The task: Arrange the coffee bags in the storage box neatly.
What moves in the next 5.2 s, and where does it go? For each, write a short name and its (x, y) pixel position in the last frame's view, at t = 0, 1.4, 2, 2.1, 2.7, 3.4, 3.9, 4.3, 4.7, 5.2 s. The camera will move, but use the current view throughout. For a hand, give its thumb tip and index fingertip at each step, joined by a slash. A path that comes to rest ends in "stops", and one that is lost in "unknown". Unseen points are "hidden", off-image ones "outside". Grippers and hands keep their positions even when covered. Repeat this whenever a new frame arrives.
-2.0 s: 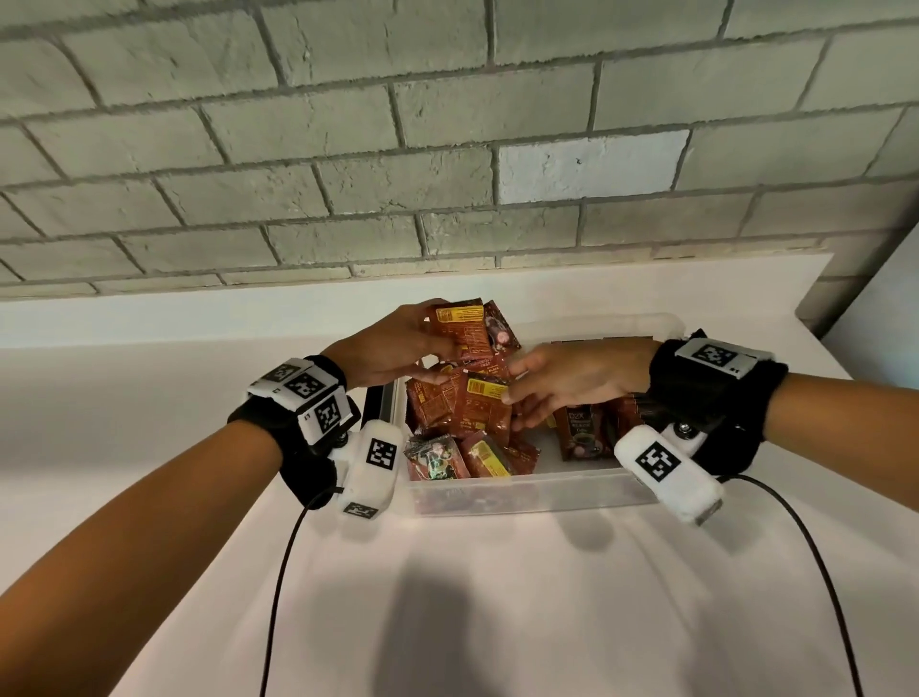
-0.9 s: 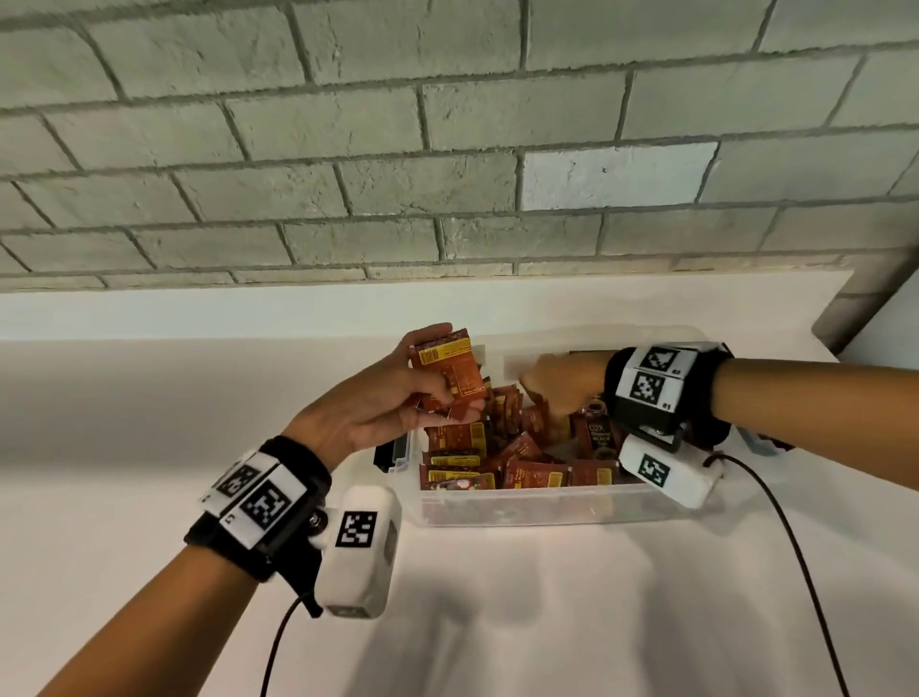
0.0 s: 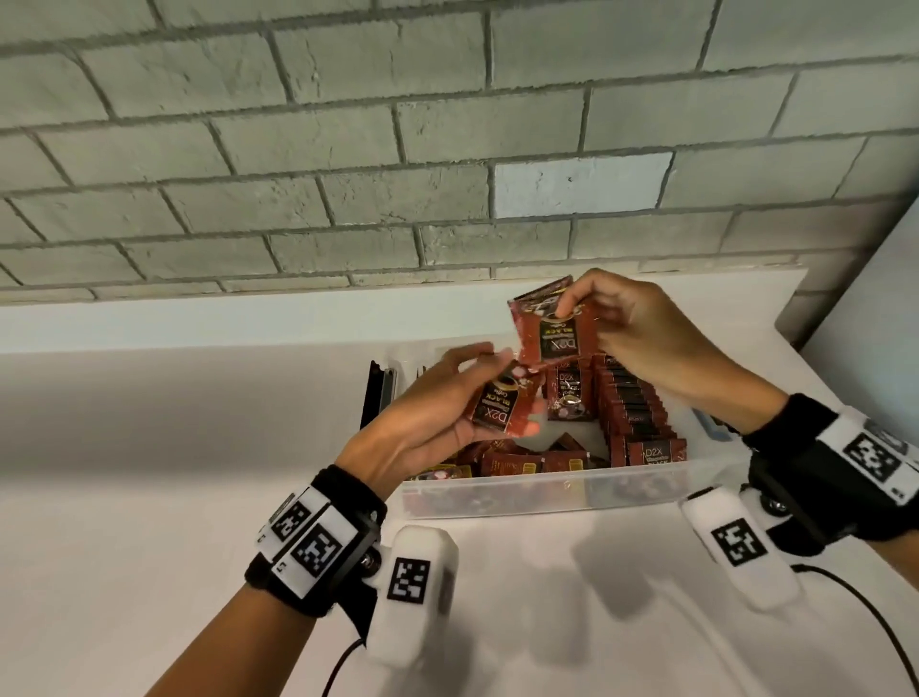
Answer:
bunch of red coffee sachets: (528, 366) (551, 393) (547, 379) (546, 386) (536, 363) (592, 350) (663, 365) (644, 368) (579, 411) (574, 420)
left hand: (516, 365)/(517, 358) (528, 403)/(517, 372) (552, 414)/(517, 371) (550, 408)/(512, 369) (494, 363)/(486, 365) (589, 369)/(587, 342) (568, 441)/(580, 432) (569, 403)/(577, 395) (544, 383)/(556, 384) (540, 435)/(540, 438)
right hand: (573, 339)/(554, 321) (580, 384)/(576, 344) (595, 372)/(597, 354) (581, 383)/(570, 363) (570, 385)/(550, 378) (597, 341)/(574, 291) (667, 345)/(636, 331) (641, 356)/(618, 326) (575, 400)/(567, 392) (564, 408)/(558, 390)

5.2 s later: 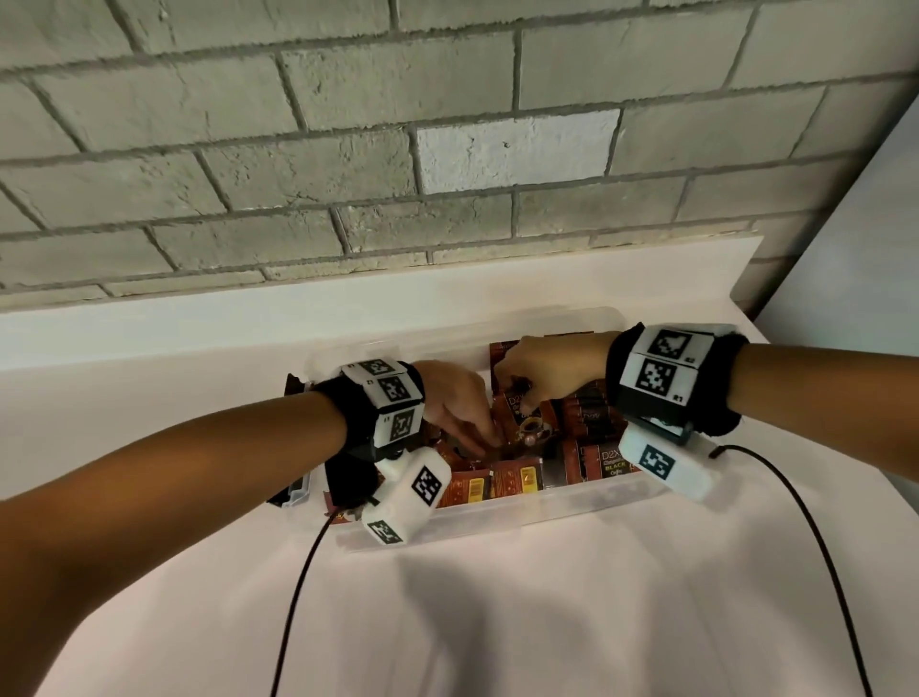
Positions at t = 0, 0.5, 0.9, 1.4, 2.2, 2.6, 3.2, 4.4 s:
bunch of red coffee sachets: (526, 421) (525, 426) (525, 424) (519, 420) (522, 415) (524, 414) (530, 420) (522, 390)
left hand: (489, 441)/(490, 443) (507, 437)/(510, 438) (510, 445)/(516, 440) (516, 432)/(499, 429) (488, 470)/(514, 455) (485, 460)/(499, 454) (495, 411)/(503, 407) (513, 423)/(492, 421)
right hand: (513, 410)/(507, 388) (527, 409)/(500, 389) (536, 447)/(526, 389) (523, 426)/(509, 383) (526, 405)/(493, 368) (540, 421)/(502, 382) (540, 428)/(509, 401) (549, 418)/(520, 418)

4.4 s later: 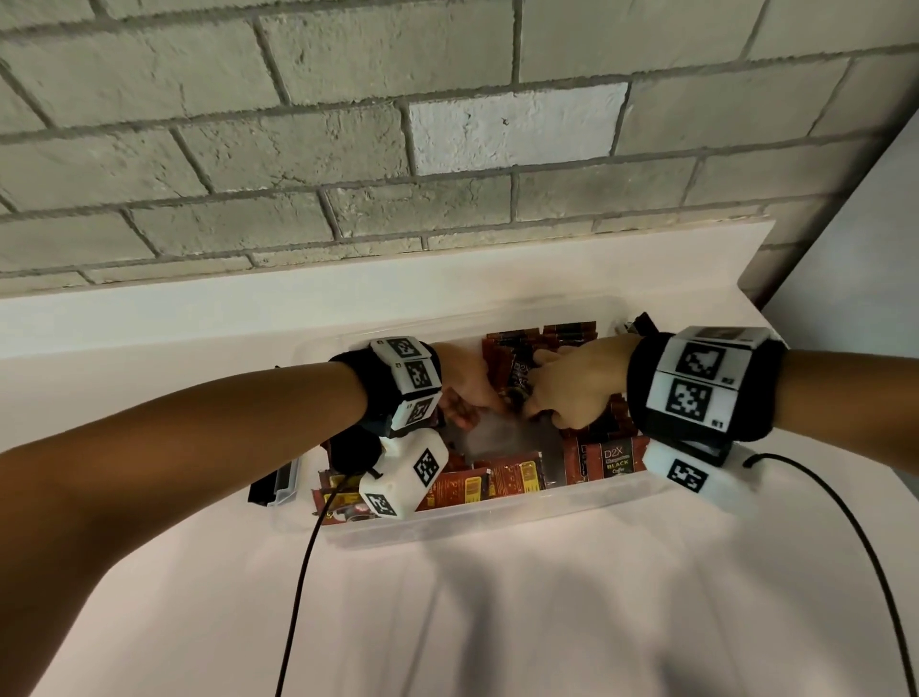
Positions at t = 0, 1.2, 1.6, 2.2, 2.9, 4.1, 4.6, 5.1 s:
left hand: (511, 417)/(489, 414) (515, 410)/(517, 391) (520, 417)/(513, 391) (510, 416)/(503, 393) (511, 410)/(504, 389) (507, 406)/(492, 389) (505, 413)/(497, 393) (506, 414)/(508, 394)
right hand: (548, 413)/(518, 412) (565, 340)/(561, 344) (550, 356)/(557, 355) (565, 362)/(561, 346) (543, 377)/(557, 362) (549, 337)/(553, 344) (535, 396)/(544, 397) (547, 381)/(538, 385)

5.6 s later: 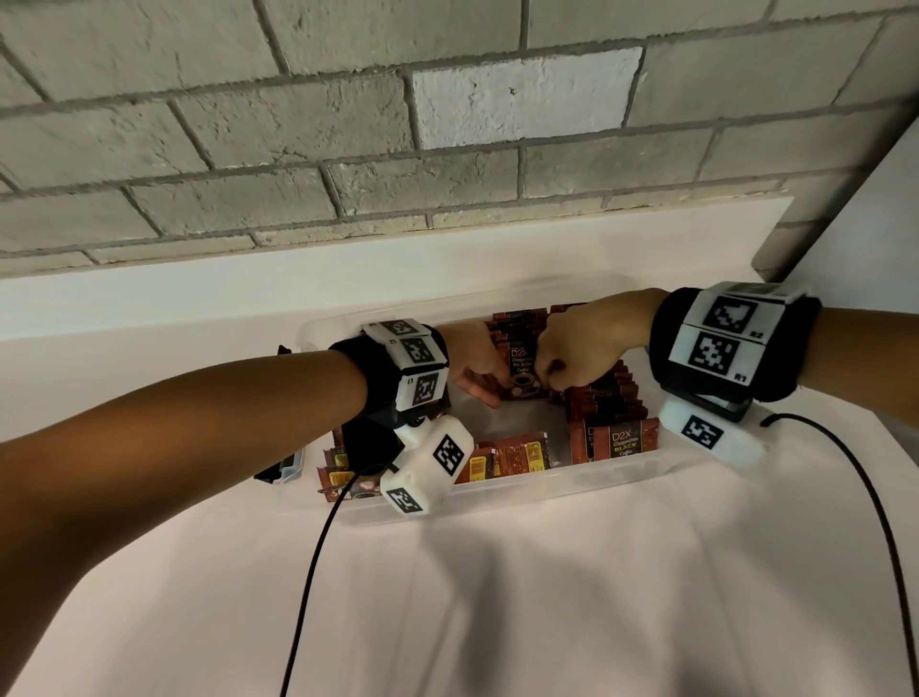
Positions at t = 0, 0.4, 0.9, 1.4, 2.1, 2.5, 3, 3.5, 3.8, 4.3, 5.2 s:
bunch of red coffee sachets: (503, 458) (503, 458) (503, 458) (503, 458) (503, 458) (477, 463) (425, 373) (433, 441) (479, 487) (469, 443) (451, 439)
left hand: (511, 389)/(510, 377) (504, 386)/(508, 368) (493, 382)/(497, 366) (505, 362)/(510, 364) (478, 367)/(482, 366) (466, 472)/(470, 447) (407, 373)/(409, 370) (415, 434)/(439, 397) (470, 484)/(477, 428) (507, 457)/(497, 407) (452, 450)/(448, 398)
right hand: (545, 375)/(552, 390) (542, 367)/(572, 377) (549, 360)/(559, 380) (551, 378)/(528, 388) (535, 381)/(525, 390) (507, 456)/(511, 443) (452, 338)/(461, 355) (458, 418)/(441, 358) (489, 454)/(474, 410) (465, 387)/(453, 417) (517, 401)/(510, 369)

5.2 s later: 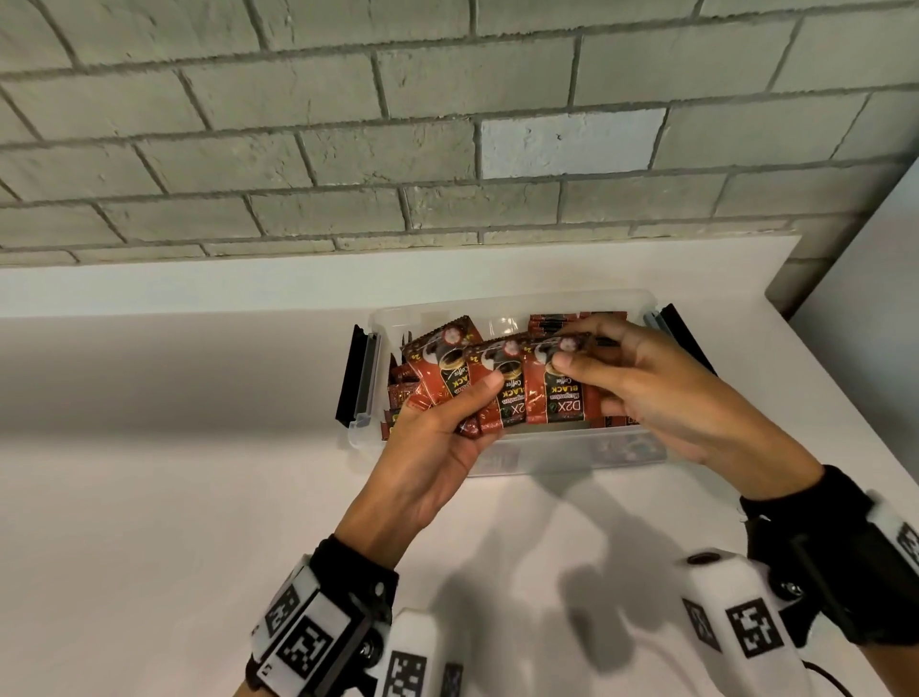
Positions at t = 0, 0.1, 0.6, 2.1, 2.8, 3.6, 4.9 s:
bunch of red coffee sachets: (503, 378) (502, 379) (509, 364) (518, 334) (561, 376) (557, 393) (566, 376)
left hand: (504, 385)/(499, 355) (506, 386)/(501, 356) (497, 374)/(518, 364) (533, 357)/(530, 336) (527, 374)/(516, 384) (538, 401)/(532, 400) (521, 414)/(542, 412)
right hand: (553, 357)/(548, 337) (543, 368)/(537, 348) (550, 343)/(537, 323) (528, 334)/(529, 275) (569, 381)/(554, 354) (575, 386)/(581, 360) (584, 334)/(564, 361)

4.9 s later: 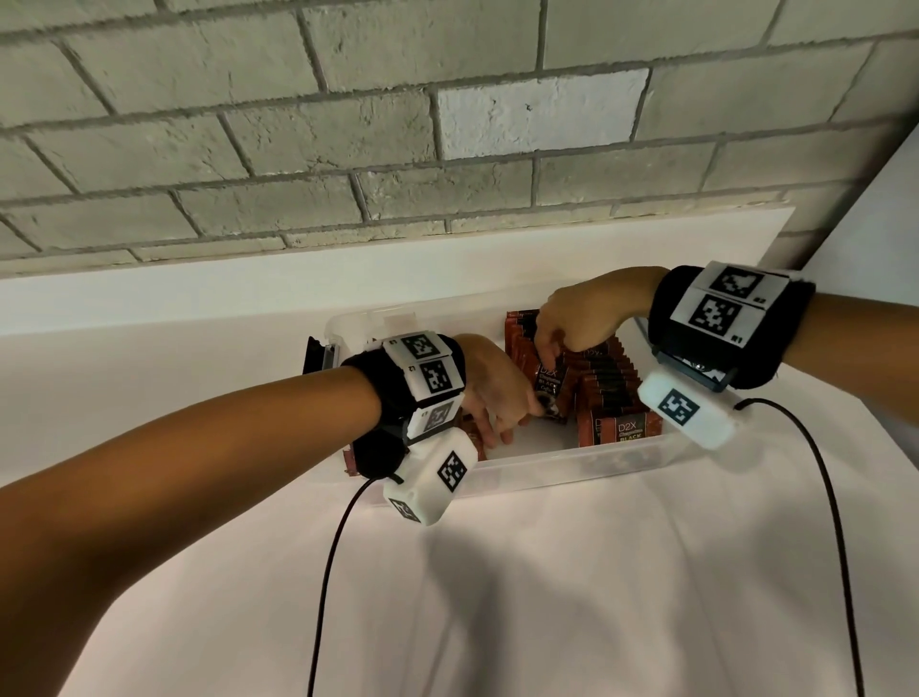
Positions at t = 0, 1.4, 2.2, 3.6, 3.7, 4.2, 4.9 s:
bunch of red coffee sachets: (549, 385) (537, 377) (527, 401) (527, 401) (527, 401) hidden hidden
bunch of red coffee sachets: hidden hidden (417, 396) (427, 348) (428, 345) (440, 350) (488, 389)
left hand: (501, 426)/(525, 419) (493, 418)/(534, 401) (400, 398)/(430, 395) (419, 369)/(426, 352) (421, 375)/(422, 345) (437, 367)/(410, 332) (460, 421)/(475, 390)
right hand: (567, 334)/(546, 362) (552, 369)/(557, 343) (477, 425)/(487, 409) (458, 359)/(463, 319) (468, 347)/(465, 319) (502, 365)/(484, 355) (499, 357)/(483, 339)

